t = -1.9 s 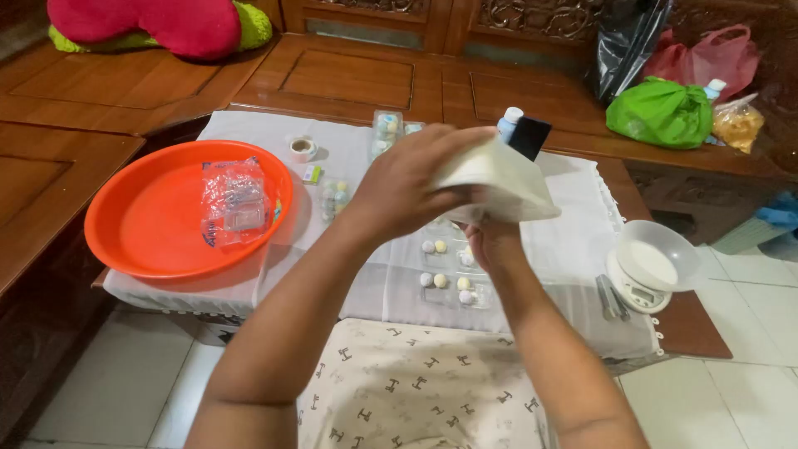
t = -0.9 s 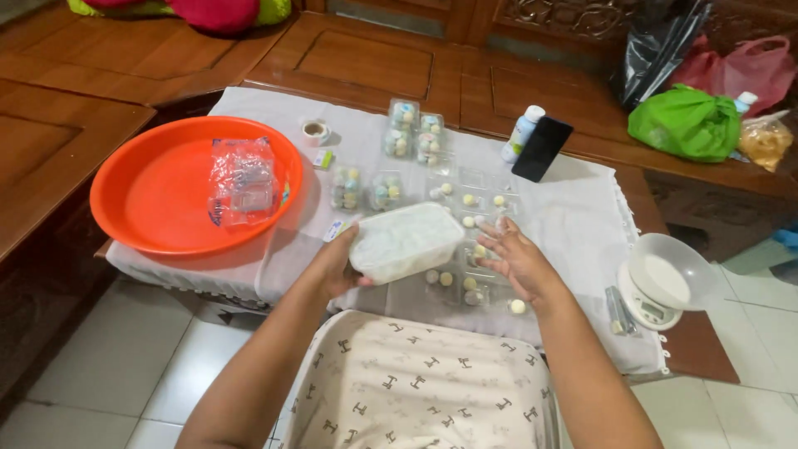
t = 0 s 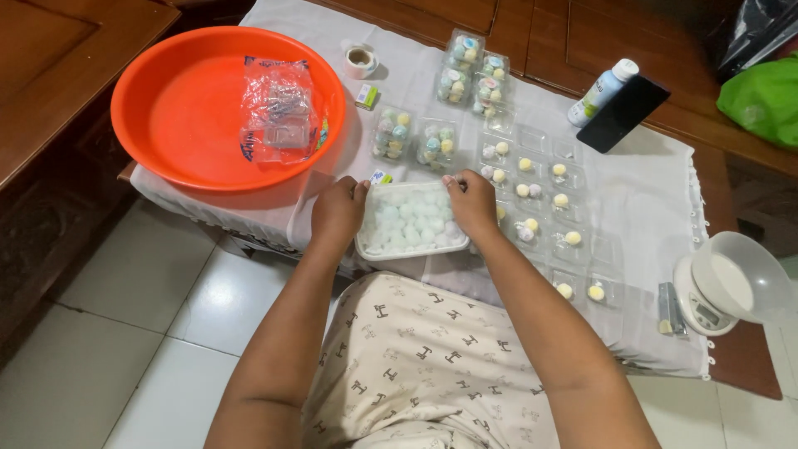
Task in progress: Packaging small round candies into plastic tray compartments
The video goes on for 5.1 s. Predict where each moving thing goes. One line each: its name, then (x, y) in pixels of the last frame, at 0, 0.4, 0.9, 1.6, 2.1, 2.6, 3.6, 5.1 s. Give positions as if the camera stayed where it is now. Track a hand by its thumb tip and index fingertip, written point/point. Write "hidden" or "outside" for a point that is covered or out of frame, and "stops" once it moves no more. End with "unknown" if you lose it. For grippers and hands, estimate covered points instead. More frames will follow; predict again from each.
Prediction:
clear plastic tub of pastel candies: (410, 222) (408, 212) (406, 229) (405, 227) (403, 229) (403, 226) (392, 233) (510, 215)
translucent plastic lid: (410, 218) (408, 209) (406, 226) (405, 224) (403, 224) (403, 218) (186, 156) (209, 138)
left hand: (366, 184)/(357, 195) (368, 172)/(362, 182) (365, 186)/(353, 199) (363, 184)/(356, 198) (363, 184)/(349, 195) (363, 175)/(348, 189) (208, 159)/(202, 172) (469, 217)/(457, 197)
right hand: (445, 183)/(450, 188) (465, 167)/(462, 175) (445, 192)/(451, 200) (447, 185)/(454, 188) (446, 189)/(452, 193) (459, 184)/(458, 190) (448, 230)/(455, 229) (564, 216)/(565, 199)

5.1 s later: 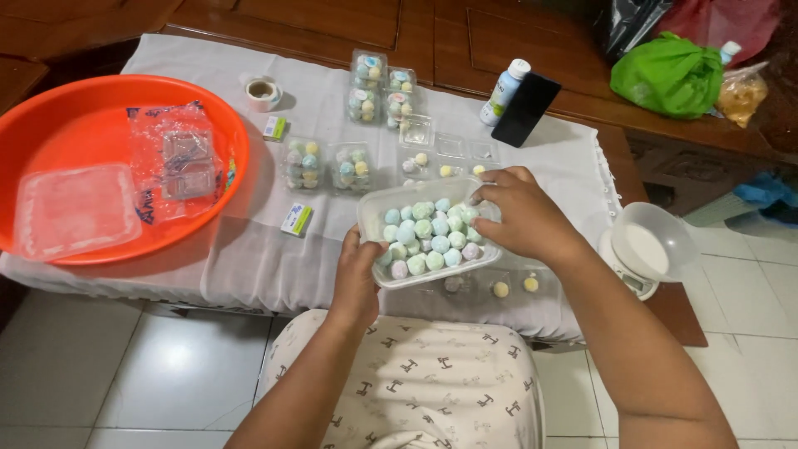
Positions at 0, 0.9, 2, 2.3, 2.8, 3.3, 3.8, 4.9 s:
clear plastic tub of pastel candies: (428, 232) (357, 205) (348, 224) (345, 227) (352, 208) (364, 217) (362, 225) (342, 205)
round pale green candy: hidden (475, 149) (424, 166) stops
round pale blue candy: hidden hidden (348, 223) (351, 218) (418, 152) (412, 155) stops
left hand: (384, 243)/(373, 222) (323, 238)/(295, 219) (325, 233)/(307, 221) (324, 236)/(306, 224) (314, 229)/(293, 217) (323, 232)/(309, 221) (334, 233)/(319, 221) (305, 226)/(285, 217)
right hand: (478, 224)/(477, 206) (474, 160)/(482, 151) (365, 240)/(362, 216) (363, 231)/(364, 214) (417, 161)/(425, 153) (406, 192)/(403, 177) (380, 231)/(383, 209) (423, 192)/(435, 186)

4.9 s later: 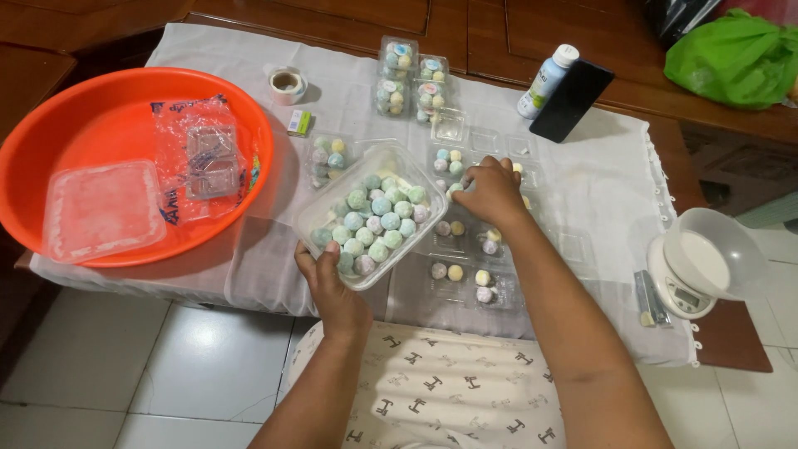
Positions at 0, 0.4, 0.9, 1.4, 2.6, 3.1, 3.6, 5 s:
clear plastic tub of pastel candies: (372, 215) (372, 215) (387, 227) (389, 231) (372, 217) (376, 219) (378, 220) (419, 245)
left hand: (332, 238)/(311, 225) (333, 239)/(313, 227) (349, 241)/(331, 228) (357, 247)/(335, 229) (332, 239)/(313, 228) (335, 240)/(315, 228) (339, 239)/(319, 226) (374, 248)/(360, 233)
right hand: (454, 196)/(466, 189) (447, 200)/(457, 196) (424, 241)/(426, 216) (416, 234)/(425, 214) (454, 184)/(469, 176) (449, 187)/(467, 190) (450, 180)/(470, 189) (389, 287)/(390, 260)

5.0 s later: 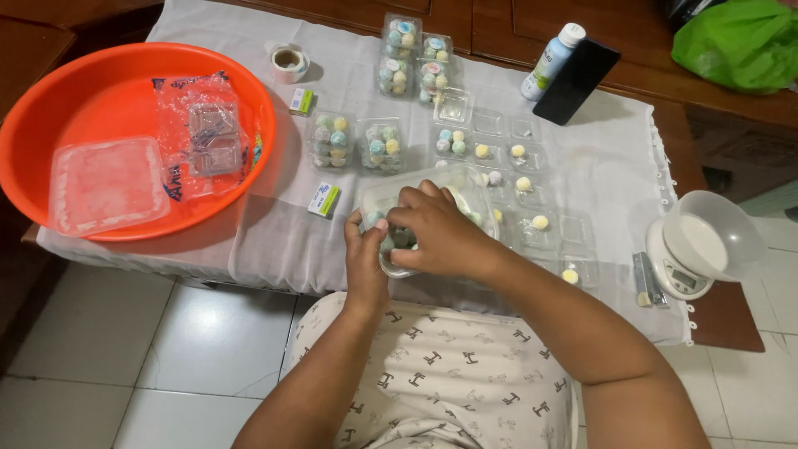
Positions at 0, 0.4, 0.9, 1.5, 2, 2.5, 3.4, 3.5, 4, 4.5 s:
clear plastic tub of pastel candies: (424, 220) (385, 196) (382, 194) (396, 200) (412, 211) (409, 212) (386, 195) (388, 197) (411, 213) (413, 214)
round pale blue candy: hidden (475, 178) (452, 219) hidden hidden hidden hidden hidden hidden hidden
left hand: (379, 221)/(365, 208) (341, 213)/(323, 204) (340, 210)/(322, 204) (349, 211)/(336, 204) (375, 219)/(355, 205) (374, 217)/(356, 206) (344, 209)/(326, 201) (344, 211)/(327, 204) (369, 215)/(354, 205) (378, 219)/(357, 204)
right hand: (394, 260)/(395, 234) (475, 194)/(490, 177) (447, 229)/(462, 215) (470, 208)/(478, 195) (391, 239)/(408, 227) (420, 251)/(422, 238) (460, 213)/(469, 203) (460, 210)/(468, 201) (427, 247)/(428, 228) (395, 241)/(412, 233)

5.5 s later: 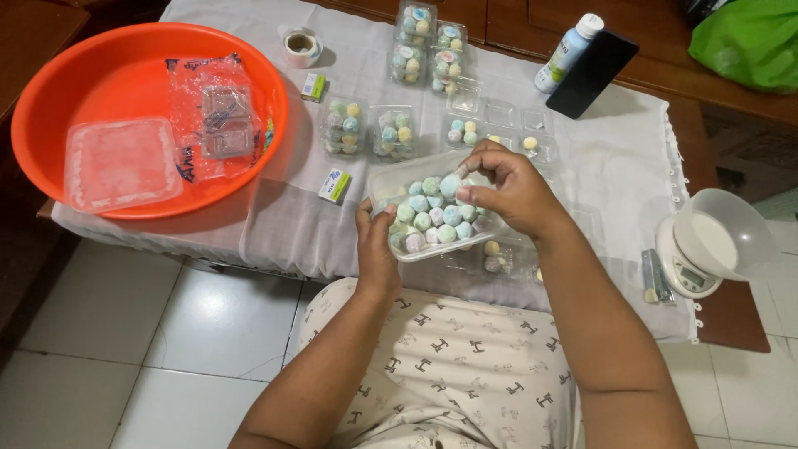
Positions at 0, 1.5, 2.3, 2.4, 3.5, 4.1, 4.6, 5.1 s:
clear plastic tub of pastel candies: (434, 206) (434, 209) (409, 190) (413, 193) (443, 209) (448, 222) stops
round pale green candy: hidden (424, 219) (457, 256) stops
left hand: (388, 205)/(377, 196) (394, 205)/(380, 193) (364, 199)/(349, 193) (366, 198)/(352, 191) (392, 207)/(381, 197) (401, 210)/(394, 202) (396, 207)/(398, 202) (398, 206)/(401, 201)
right hand: (454, 197)/(458, 180) (422, 225)/(423, 209) (463, 267)/(468, 247) (452, 267)/(455, 249) (488, 189)/(495, 174) (413, 205)/(413, 184) (424, 219)/(418, 208) (428, 213)/(428, 199)

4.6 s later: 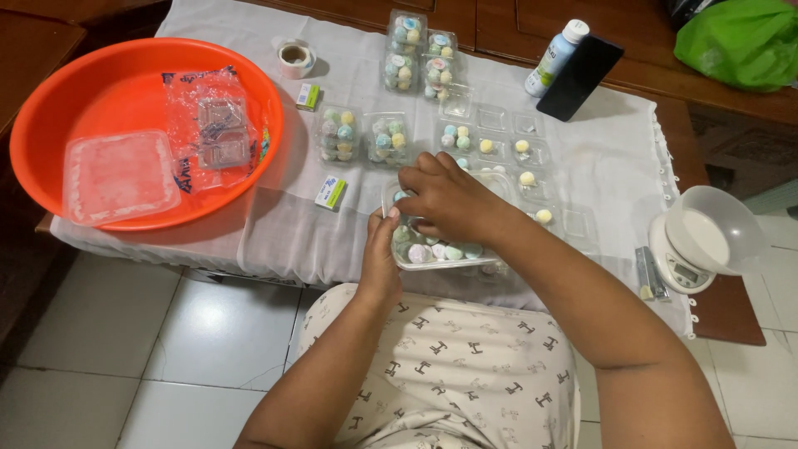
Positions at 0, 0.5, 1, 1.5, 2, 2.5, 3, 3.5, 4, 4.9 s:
clear plastic tub of pastel candies: (449, 222) (448, 220) (405, 192) (409, 194) (411, 195) (432, 211) (427, 203) (428, 205) (430, 206) (446, 217)
round pale blue candy: hidden (414, 207) (497, 213) (465, 234) (462, 243) (462, 243) (462, 243) (462, 243) (462, 243) hidden
round pale purple candy: hidden hidden hidden hidden hidden (409, 249) (520, 231) (551, 229) (532, 257) (535, 256)
left hand: (391, 210)/(393, 205) (393, 208)/(396, 204) (361, 204)/(353, 198) (361, 205)/(354, 199) (363, 207)/(356, 202) (385, 213)/(375, 203) (377, 211)/(368, 203) (380, 212)/(373, 205) (383, 212)/(374, 205) (393, 216)/(386, 206)
right hand: (419, 221)/(412, 210) (422, 214)/(422, 200) (500, 226)/(507, 206) (466, 250)/(471, 229) (491, 239)/(491, 224) (415, 251)/(427, 239) (525, 238)/(534, 225) (553, 240)/(563, 228) (536, 263)/(548, 250) (412, 254)/(422, 244)

